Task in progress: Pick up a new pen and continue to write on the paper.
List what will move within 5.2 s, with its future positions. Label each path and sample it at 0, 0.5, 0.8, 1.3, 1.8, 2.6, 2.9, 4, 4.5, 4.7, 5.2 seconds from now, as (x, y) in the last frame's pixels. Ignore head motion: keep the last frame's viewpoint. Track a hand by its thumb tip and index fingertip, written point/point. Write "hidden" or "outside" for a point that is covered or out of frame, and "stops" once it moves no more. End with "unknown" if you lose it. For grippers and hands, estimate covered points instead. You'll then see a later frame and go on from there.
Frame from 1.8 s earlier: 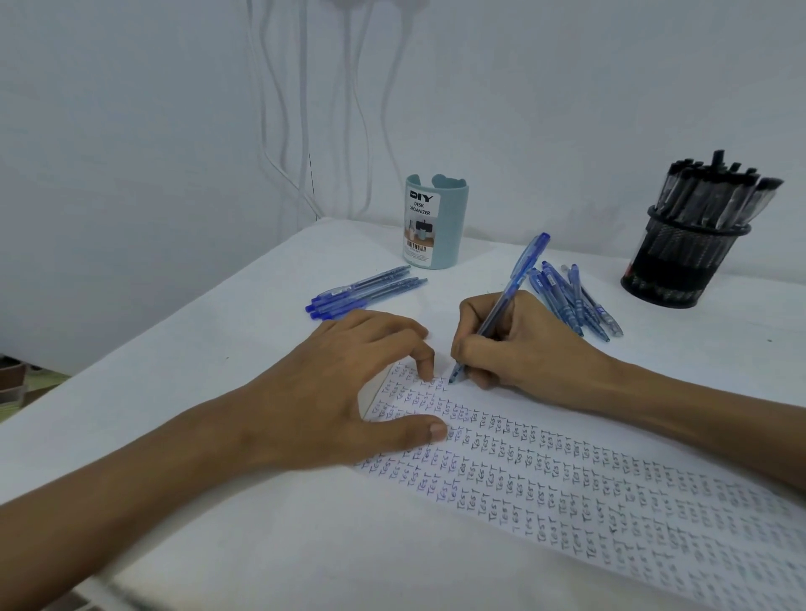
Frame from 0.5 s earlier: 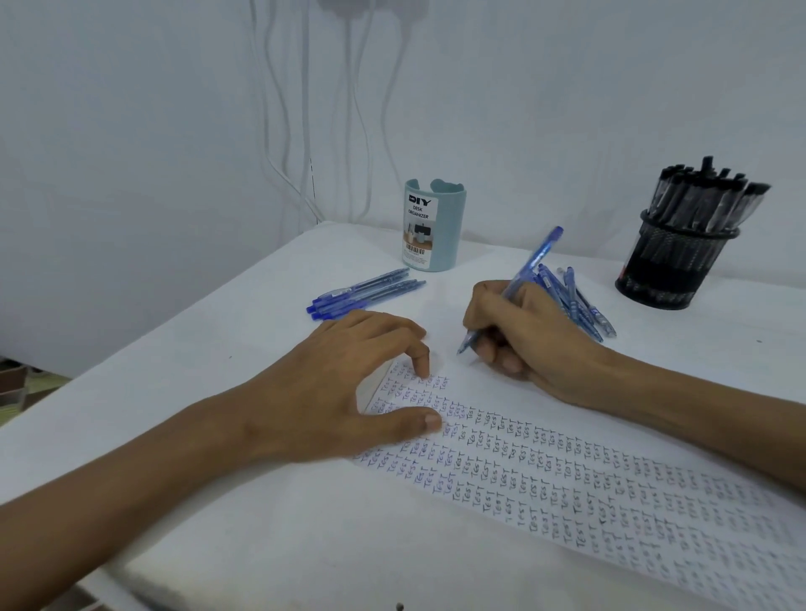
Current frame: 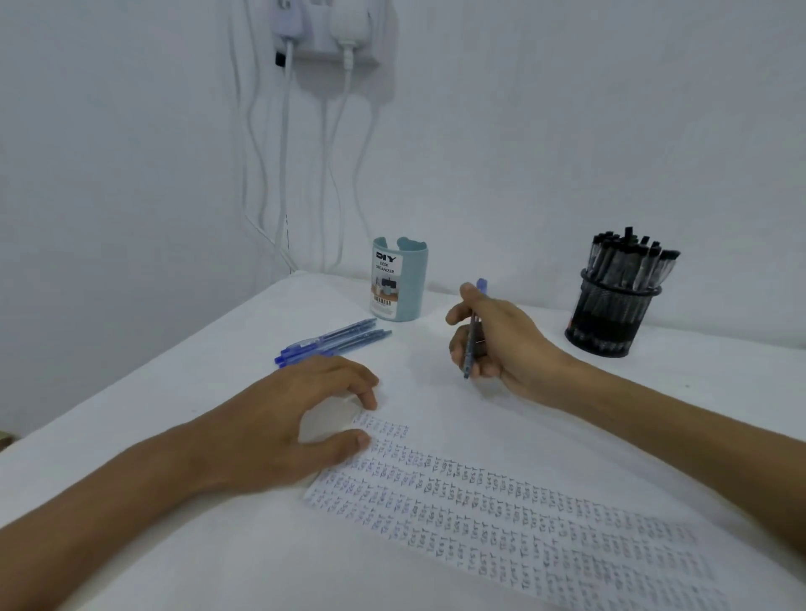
blue ballpoint pen: (475, 329) (517, 340) (511, 327) hidden hidden hidden hidden hidden hidden hidden hidden
blue ballpoint pen: hidden hidden hidden hidden (349, 346) (452, 317) (458, 304) (449, 364) stops
left hand: (365, 440)/(374, 408) (365, 438)/(372, 410) (364, 439)/(371, 409) (362, 440)/(370, 409) (365, 443)/(370, 412) (365, 442)/(370, 412) (369, 449)/(374, 411) (375, 472)/(383, 416) stops
right hand: (460, 287)/(452, 322) (492, 282)/(492, 319) (489, 288)/(483, 337) (456, 321)/(474, 317) (362, 347)/(362, 340) (413, 302)/(453, 329) (448, 272)/(427, 322) (413, 410)/(420, 416) stops

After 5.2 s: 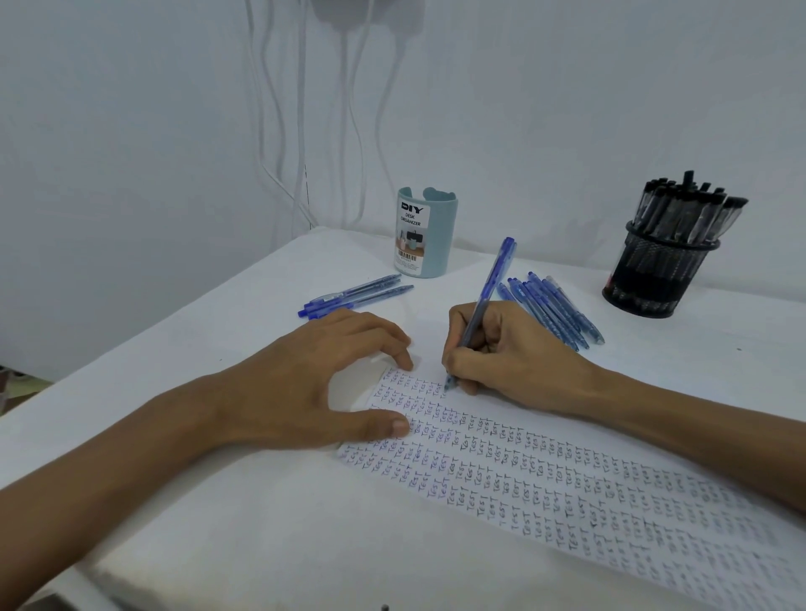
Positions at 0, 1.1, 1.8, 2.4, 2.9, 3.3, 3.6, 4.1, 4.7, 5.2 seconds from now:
blue ballpoint pen: (480, 312) (486, 304) (531, 312) hidden hidden hidden hidden hidden hidden hidden
blue ballpoint pen: (363, 302) (363, 302) (363, 302) (359, 300) (452, 277) (483, 268) (489, 262) (496, 317) stops
left hand: (404, 425)/(411, 371) (395, 382)/(403, 361) (389, 383)/(400, 361) (399, 418)/(400, 367) (403, 413)/(402, 367) (403, 413)/(402, 367) (403, 413)/(403, 366) (406, 426)/(402, 369) stops
right hand: (443, 361)/(454, 368) (460, 280)/(460, 293) (493, 288)/(519, 278) (382, 297)/(372, 284) (417, 287)/(463, 292) (440, 254)/(471, 284) (473, 238)/(443, 282) (454, 360)/(460, 369) (452, 370)/(461, 379) (455, 366)/(463, 378)

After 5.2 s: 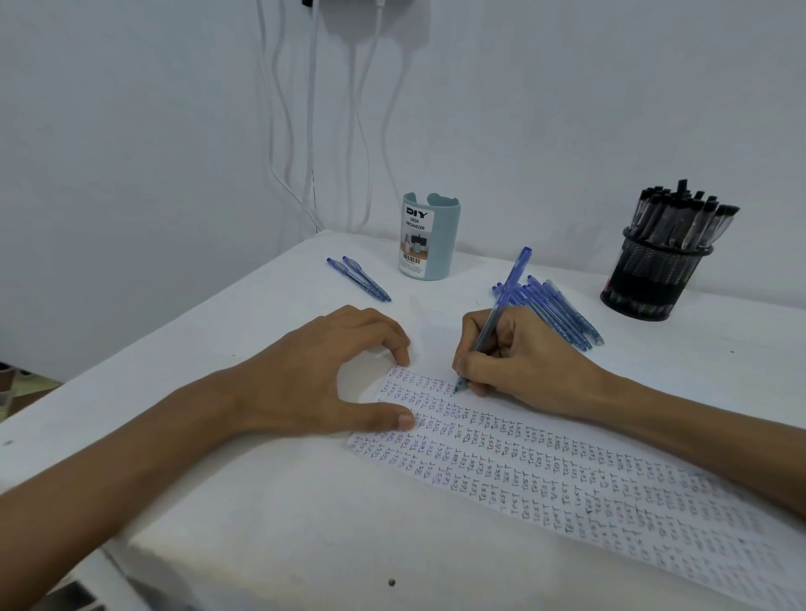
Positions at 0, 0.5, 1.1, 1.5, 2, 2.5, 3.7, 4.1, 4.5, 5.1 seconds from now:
blue ballpoint pen: (492, 319) (494, 318) (510, 291) (524, 278) (526, 314) hidden hidden hidden hidden hidden
blue ballpoint pen: (366, 278) (366, 278) (366, 278) (366, 278) (366, 278) (366, 278) (467, 268) (495, 266) (496, 304) (505, 325)
left hand: (411, 420)/(408, 366) (411, 420)/(408, 366) (408, 412)/(408, 366) (404, 398)/(406, 365) (401, 397)/(405, 365) (402, 399)/(404, 364) (406, 411)/(411, 366) stops
right hand: (457, 364)/(465, 374) (458, 361)/(465, 370) (476, 283)/(473, 325) (512, 248)/(516, 277) (482, 294)/(503, 275) (406, 269)/(416, 280) (421, 246)/(476, 289) (483, 235)/(461, 284) (455, 319)/(458, 336) (464, 366)/(474, 379)

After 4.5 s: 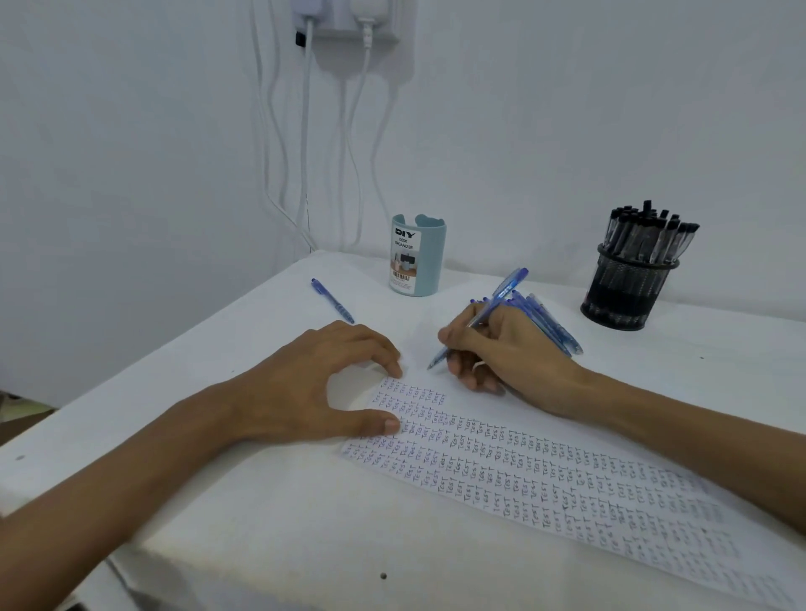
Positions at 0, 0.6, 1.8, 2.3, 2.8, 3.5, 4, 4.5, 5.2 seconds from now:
blue ballpoint pen: (479, 317) (487, 336) (485, 333) (485, 329) (500, 317) (521, 297) hidden hidden hidden
blue ballpoint pen: (332, 301) (332, 301) (332, 301) (332, 301) (332, 301) (332, 301) (332, 301) (345, 294) (428, 292)
right hand: (441, 332)/(445, 348) (451, 376)/(460, 388) (447, 371)/(459, 382) (451, 370)/(462, 380) (463, 296)/(468, 345) (482, 306)/(521, 322) (415, 289)/(436, 291) (349, 293)/(367, 286) (381, 282)/(437, 309)

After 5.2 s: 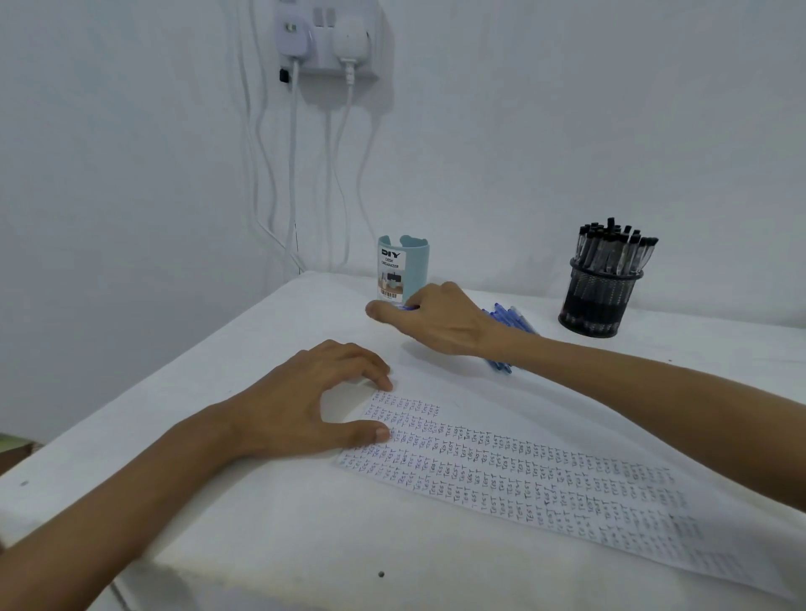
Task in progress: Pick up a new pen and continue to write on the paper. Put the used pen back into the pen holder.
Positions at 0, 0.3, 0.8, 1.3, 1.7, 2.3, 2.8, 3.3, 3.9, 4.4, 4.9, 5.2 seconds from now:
blue ballpoint pen: (413, 309) (443, 295) (472, 332) (470, 349) (469, 351) (469, 345) (469, 345) (477, 335) (482, 346) (501, 327) hidden hidden
left hand: (388, 434)/(391, 391) (386, 434)/(390, 391) (385, 433)/(391, 392) (386, 434)/(391, 390) (385, 433)/(390, 391) (385, 433)/(390, 391) (385, 433)/(390, 391) (385, 434)/(391, 392) (385, 434)/(391, 391) (386, 432)/(394, 390) (390, 392)/(391, 373) (453, 315)/(422, 342)
right hand: (369, 301)/(423, 324) (428, 267)/(419, 315) (439, 349)/(440, 370) (437, 388)/(444, 397) (439, 389)/(446, 401) (441, 386)/(448, 396) (443, 385)/(448, 392) (456, 317)/(451, 363) (485, 292)/(476, 338) (463, 316)/(490, 311) (488, 297)/(511, 308) (506, 306)/(547, 318)

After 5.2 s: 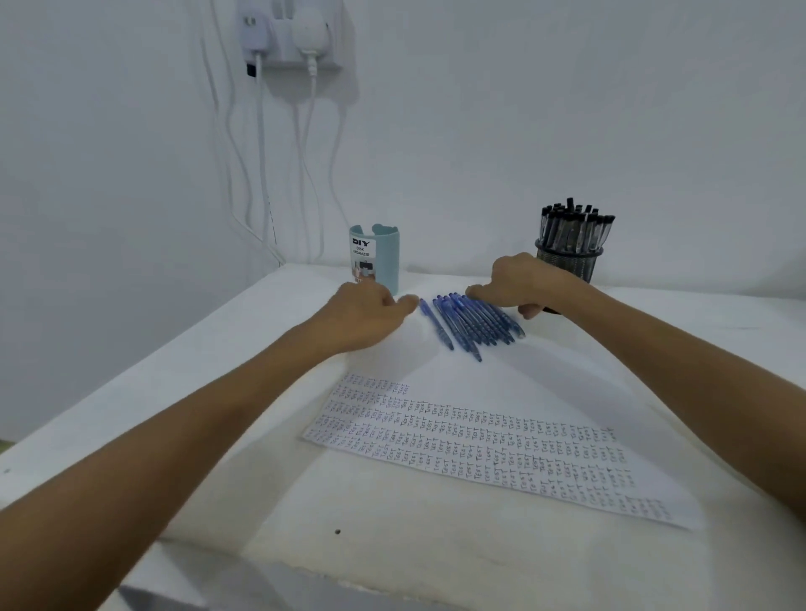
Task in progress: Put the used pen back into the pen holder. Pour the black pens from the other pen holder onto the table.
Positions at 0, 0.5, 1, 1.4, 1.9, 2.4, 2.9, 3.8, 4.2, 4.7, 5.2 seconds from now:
bunch of blue pens: (472, 321) (480, 322) (490, 316) (480, 309) (468, 227) (463, 252) (403, 173) (376, 227) stops
black pen holder with black pens: (569, 253) (569, 253) (569, 253) (569, 253) (569, 253) (569, 253) (569, 253) (569, 253) (569, 253) (567, 260) (459, 250)
left hand: (417, 298)/(390, 326) (463, 290)/(441, 304) (404, 289)/(404, 297) (408, 300)/(416, 302) (390, 259)/(403, 265) (367, 257)/(352, 251) (390, 276)/(360, 258) (391, 271)/(356, 257) (371, 287)/(354, 282) (412, 297)/(408, 285) (393, 296)/(360, 245)
right hand: (472, 288)/(510, 298) (464, 294)/(501, 309) (450, 311)/(484, 314) (466, 306)/(475, 306) (452, 224)/(458, 217) (441, 237)/(445, 242) (390, 160)/(396, 168) (367, 202)/(393, 214) (469, 271)/(493, 281) (535, 277)/(595, 265) (453, 293)/(474, 236)

